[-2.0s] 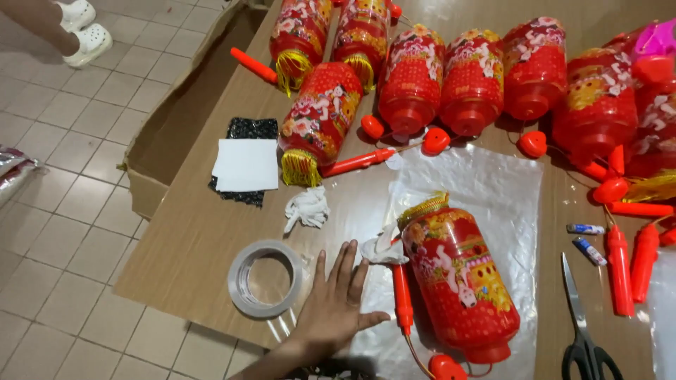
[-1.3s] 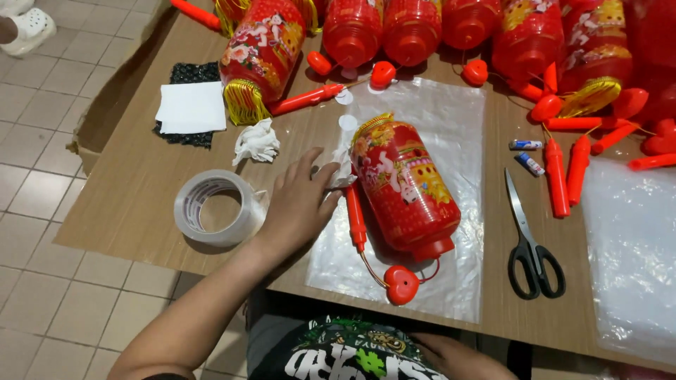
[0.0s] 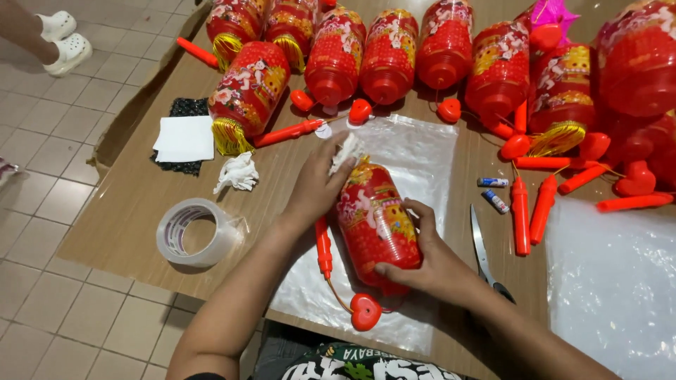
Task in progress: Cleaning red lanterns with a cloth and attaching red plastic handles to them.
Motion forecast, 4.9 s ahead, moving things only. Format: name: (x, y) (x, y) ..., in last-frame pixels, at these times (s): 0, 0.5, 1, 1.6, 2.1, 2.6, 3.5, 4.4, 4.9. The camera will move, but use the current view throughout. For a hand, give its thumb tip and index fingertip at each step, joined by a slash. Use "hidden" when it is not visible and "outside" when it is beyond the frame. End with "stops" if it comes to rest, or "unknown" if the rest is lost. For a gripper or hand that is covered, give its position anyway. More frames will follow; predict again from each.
red lantern with gold tassel: (377, 227) (378, 226) (427, 174) (383, 190) (385, 197) (389, 192) (402, 188) (403, 188) (395, 196)
crumpled white cloth: (345, 153) (329, 162) (321, 146) (349, 222) (347, 215) (369, 226) (373, 193) (362, 214) (378, 230)
red plastic heart charm: (364, 311) (364, 311) (374, 257) hidden hidden hidden hidden hidden hidden
left hand: (354, 159)/(349, 131) (333, 164)/(329, 162) (312, 158)/(316, 157) (335, 234)/(336, 224) (329, 227)/(326, 218) (355, 244)/(355, 234) (360, 208)/(360, 202) (352, 229)/(349, 222) (364, 224)/(364, 228)
right hand: (376, 274)/(400, 208) (365, 241)/(397, 197) (388, 233)/(454, 163) (389, 228)/(404, 191) (391, 225)/(415, 195) (382, 228)/(425, 200) (415, 219)/(438, 187) (402, 217)/(445, 188) (410, 237)/(412, 191)

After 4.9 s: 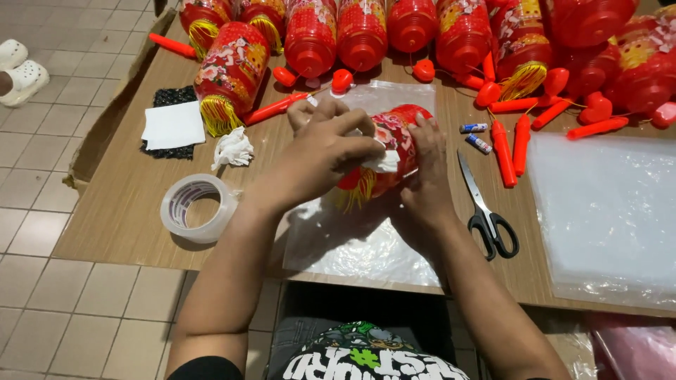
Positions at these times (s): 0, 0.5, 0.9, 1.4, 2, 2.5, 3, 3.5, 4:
red lantern with gold tassel: (389, 148) (399, 128) (394, 127) (408, 116) (406, 118) (390, 137) (421, 123) (388, 151) (364, 146)
crumpled white cloth: (383, 160) (347, 163) (400, 160) (375, 142) (390, 140) (342, 123) (386, 146) (367, 144) (328, 117)
red plastic heart charm: hidden hidden hidden (397, 189) (378, 204) (348, 232) (361, 227) (372, 221) (353, 208)
left hand: (371, 153)/(371, 155) (341, 156)/(343, 151) (391, 177)/(397, 161) (370, 147)/(371, 142) (377, 152)/(379, 144) (344, 123)/(349, 116) (378, 161)/(382, 146) (356, 155)/(363, 137) (317, 135)/(339, 135)
right hand: (410, 179)/(407, 126) (414, 166)/(441, 111) (399, 164)/(442, 114) (406, 177)/(455, 108) (403, 192)/(434, 124) (388, 208)/(409, 146) (436, 134)/(404, 133) (438, 129)/(376, 160) (384, 196)/(399, 145)

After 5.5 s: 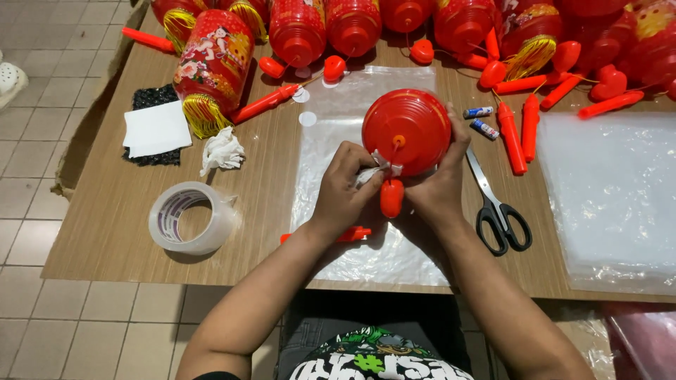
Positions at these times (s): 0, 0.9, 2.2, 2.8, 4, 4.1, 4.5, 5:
red lantern with gold tassel: (407, 132) (389, 140) (385, 140) (386, 140) (412, 124) (414, 121) (405, 112) (456, 111)
crumpled white cloth: (377, 169) (349, 132) (367, 147) (366, 148) (333, 142) (333, 140) (373, 159) (353, 163)
red plastic heart charm: (392, 197) (378, 209) (346, 207) (352, 200) (375, 167) (382, 168) (395, 177) (392, 168)
left hand: (384, 172)/(376, 166) (348, 140)/(344, 135) (361, 155)/(361, 148) (357, 158)/(354, 152) (338, 140)/(334, 141) (337, 139)/(337, 140) (366, 157)/(366, 161) (338, 139)/(334, 126)
right hand: (380, 170)/(448, 113) (373, 181)/(423, 117) (369, 179)/(409, 124) (368, 179)/(425, 118) (395, 169)/(452, 116) (394, 172)/(453, 116) (403, 192)/(420, 137) (426, 146)/(398, 136)

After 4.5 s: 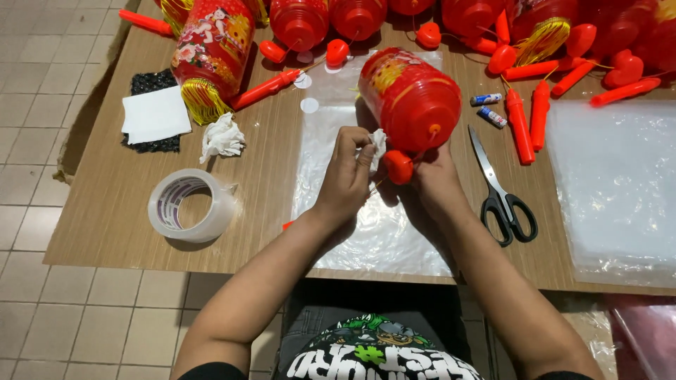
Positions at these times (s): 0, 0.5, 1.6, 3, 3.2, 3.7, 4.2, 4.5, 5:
red lantern with gold tassel: (409, 98) (467, 101) stops
crumpled white cloth: (375, 147) (354, 151) (386, 156) (409, 149) (399, 151) (408, 159) (401, 149) (405, 154) (406, 161)
red plastic heart charm: (397, 166) (394, 156) (414, 162) hidden (405, 163) (407, 151) (415, 167) (408, 182) (413, 156)
left hand: (368, 144)/(368, 149) (339, 125)/(335, 112) (377, 150)/(376, 139) (415, 183)/(422, 160) (403, 168)/(407, 146) (415, 185)/(422, 172) (397, 176)/(409, 158) (405, 184)/(415, 164) (402, 192)/(411, 176)
right hand: (405, 181)/(423, 124) (430, 133)/(401, 122) (393, 164)/(401, 129) (430, 125)/(390, 142) (428, 127)/(396, 144) (437, 123)/(398, 141) (432, 123)/(404, 142) (426, 127)/(394, 151) (441, 121)/(410, 139)

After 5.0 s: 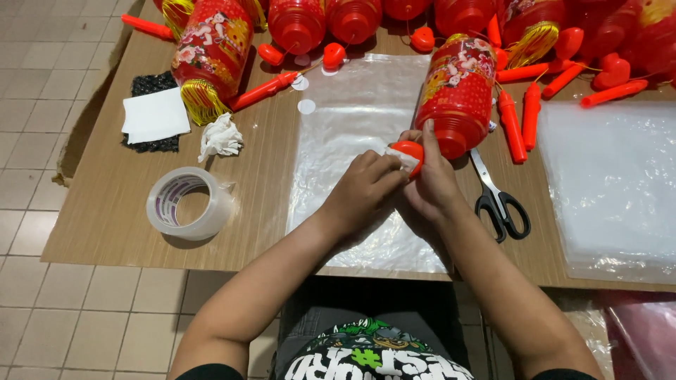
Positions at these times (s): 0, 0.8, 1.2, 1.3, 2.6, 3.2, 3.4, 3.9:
crumpled white cloth: (401, 159) (397, 151) hidden hidden (383, 135) (361, 139) (370, 134) (389, 140)
red plastic heart charm: (408, 155) (411, 155) (396, 169) (395, 168) (385, 152) (378, 150) (380, 150) hidden
left hand: (398, 190)/(406, 174) (400, 174)/(400, 166) (397, 169)/(396, 149) (398, 172)/(395, 150) (384, 160)/(387, 146) (366, 141)/(365, 138) (376, 149)/(376, 142) (392, 169)/(399, 157)
right hand: (435, 121)/(405, 139) (438, 121)/(405, 141) (424, 132)/(399, 159) (423, 132)/(397, 159) (394, 144)/(378, 120) (392, 146)/(381, 131) (393, 143)/(384, 135) (404, 133)/(387, 134)

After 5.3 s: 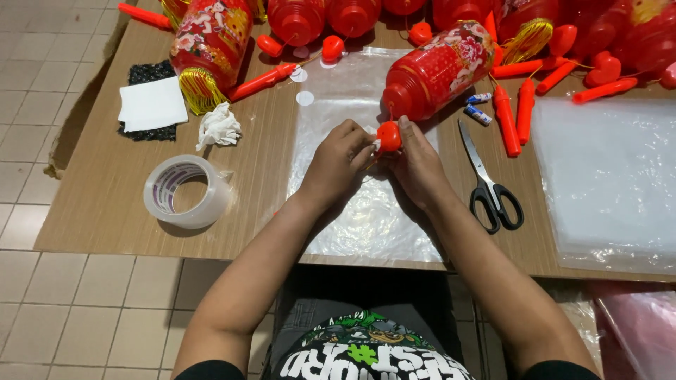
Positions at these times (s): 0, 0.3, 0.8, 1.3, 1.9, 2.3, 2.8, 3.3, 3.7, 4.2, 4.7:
crumpled white cloth: (375, 145) (372, 138) (368, 132) (374, 129) (332, 113) (296, 121) (311, 109) (375, 115) (345, 110) (337, 98) (330, 111)
red plastic heart charm: (389, 136) (378, 143) (371, 149) (387, 134) (379, 139) (377, 150) (380, 133) (385, 115) (389, 98) (359, 80) (343, 86)
red plastic stick handle: (277, 216) (277, 216) (277, 216) (277, 216) (277, 216) (277, 216) (325, 149) (352, 119) (361, 107) (349, 132) (355, 127)
left hand: (374, 148)/(373, 147) (372, 142)/(372, 138) (366, 131)/(366, 129) (387, 156)/(389, 149) (333, 113)/(335, 111) (295, 113)/(297, 108) (328, 119)/(329, 111) (380, 121)/(370, 110) (346, 105)/(350, 104) (334, 96)/(340, 99) (332, 93)/(335, 100)
right hand: (405, 123)/(382, 131) (391, 129)/(374, 127) (382, 136)/(367, 124) (401, 125)/(382, 117) (395, 126)/(376, 119) (384, 138)/(398, 121) (347, 160)/(348, 141) (372, 139)/(372, 117) (353, 138)/(375, 127) (351, 147)/(351, 123) (351, 146)/(362, 135)

